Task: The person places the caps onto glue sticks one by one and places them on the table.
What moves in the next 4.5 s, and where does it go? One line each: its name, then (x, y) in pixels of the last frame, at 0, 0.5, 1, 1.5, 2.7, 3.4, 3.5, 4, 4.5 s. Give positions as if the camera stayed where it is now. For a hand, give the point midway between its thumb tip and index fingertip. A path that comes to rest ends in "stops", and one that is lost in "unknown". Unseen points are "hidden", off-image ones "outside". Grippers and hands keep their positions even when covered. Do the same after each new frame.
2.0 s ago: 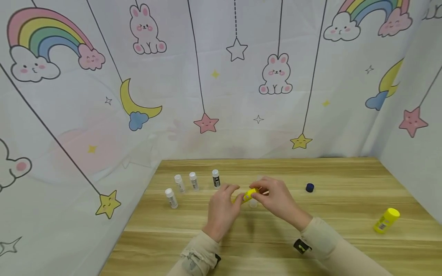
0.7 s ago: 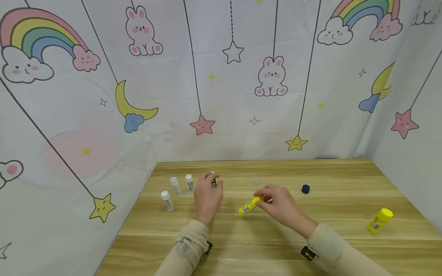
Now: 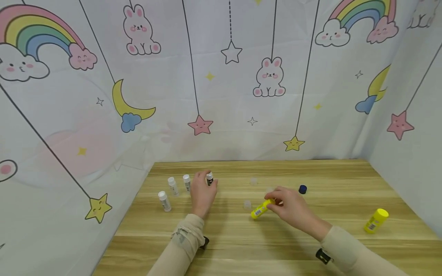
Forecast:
yellow glue stick: (261, 209) (272, 211) (286, 212) (295, 213) (314, 215) (328, 217) (331, 217) (342, 219) (351, 221)
right hand: (261, 202) (270, 204) (285, 205) (294, 205) (312, 207) (325, 209) (327, 209) (337, 211) (344, 212)

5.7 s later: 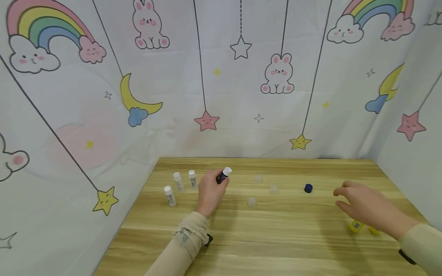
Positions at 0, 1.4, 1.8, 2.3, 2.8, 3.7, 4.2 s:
dark blue glue stick: (223, 176) (228, 176) (229, 177) stops
dark blue cap: (308, 188) (308, 188) (308, 188) (308, 188) (306, 184) (302, 178) (298, 172)
left hand: (224, 173) (229, 175) stops
right hand: (328, 201) (296, 176) (294, 174) (294, 177) (296, 182) (297, 178) (289, 172)

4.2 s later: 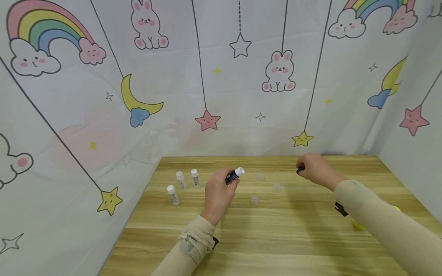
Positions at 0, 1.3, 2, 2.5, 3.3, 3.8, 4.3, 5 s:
dark blue glue stick: (233, 176) (238, 176) (241, 177) (244, 179) (248, 181) (249, 181) (252, 182) (253, 184)
dark blue cap: (300, 169) (283, 165) (271, 170) (266, 174) (261, 176) (262, 175) (264, 177) (264, 180)
left hand: (234, 175) (238, 175) (241, 176) (244, 178) (248, 180) (250, 180) (254, 182) (254, 183)
right hand: (292, 170) (274, 166) (264, 170) (258, 173) (255, 176) stops

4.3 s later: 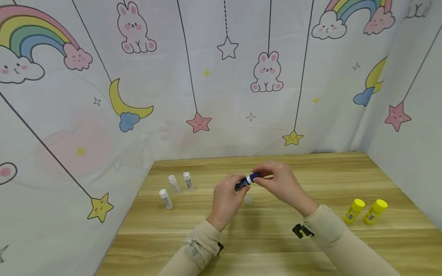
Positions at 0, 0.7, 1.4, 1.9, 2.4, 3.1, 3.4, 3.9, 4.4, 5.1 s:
dark blue glue stick: (243, 182) (244, 184) (245, 186) (245, 185) (245, 186) (255, 199) (260, 202) (272, 204) (284, 208) (303, 209)
dark blue cap: (254, 176) (254, 179) (252, 182) (250, 183) (253, 180) (263, 191) (268, 194) (279, 196) (291, 198) (310, 199)
left hand: (245, 182) (245, 183) (245, 187) (241, 189) (241, 184) (207, 168) (200, 168) (195, 168) (193, 170) (190, 172)
right hand: (248, 176) (247, 178) (245, 182) (244, 182) (247, 180) (254, 192) (259, 194) (270, 197) (282, 199) (298, 201)

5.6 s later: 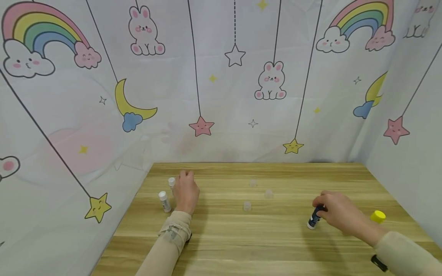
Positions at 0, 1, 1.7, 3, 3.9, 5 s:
dark blue glue stick: (316, 218) (335, 222) stops
dark blue cap: (321, 209) (337, 211) hidden hidden (340, 214) (340, 214)
white glue stick: hidden hidden hidden (212, 177) (216, 180) (219, 183)
left hand: (191, 177) (192, 178) (196, 175) (211, 175) (215, 178) (218, 183)
right hand: (309, 211) (325, 214) (317, 208) (274, 183) (264, 187) (262, 191)

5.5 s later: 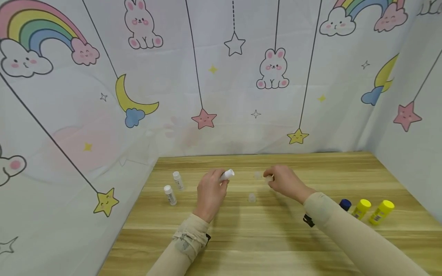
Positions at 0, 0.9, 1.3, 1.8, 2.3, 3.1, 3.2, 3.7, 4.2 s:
white glue stick: (225, 176) (230, 177) (231, 177) (233, 178) (235, 179) (237, 179) stops
clear plastic cap: (269, 179) (265, 177) (264, 176) (260, 175) (256, 174) (250, 173) stops
left hand: (224, 176) (228, 176) (229, 176) (231, 178) (232, 178) (234, 179) stops
right hand: (262, 178) (259, 177) (257, 176) (253, 175) (249, 174) (244, 174) stops

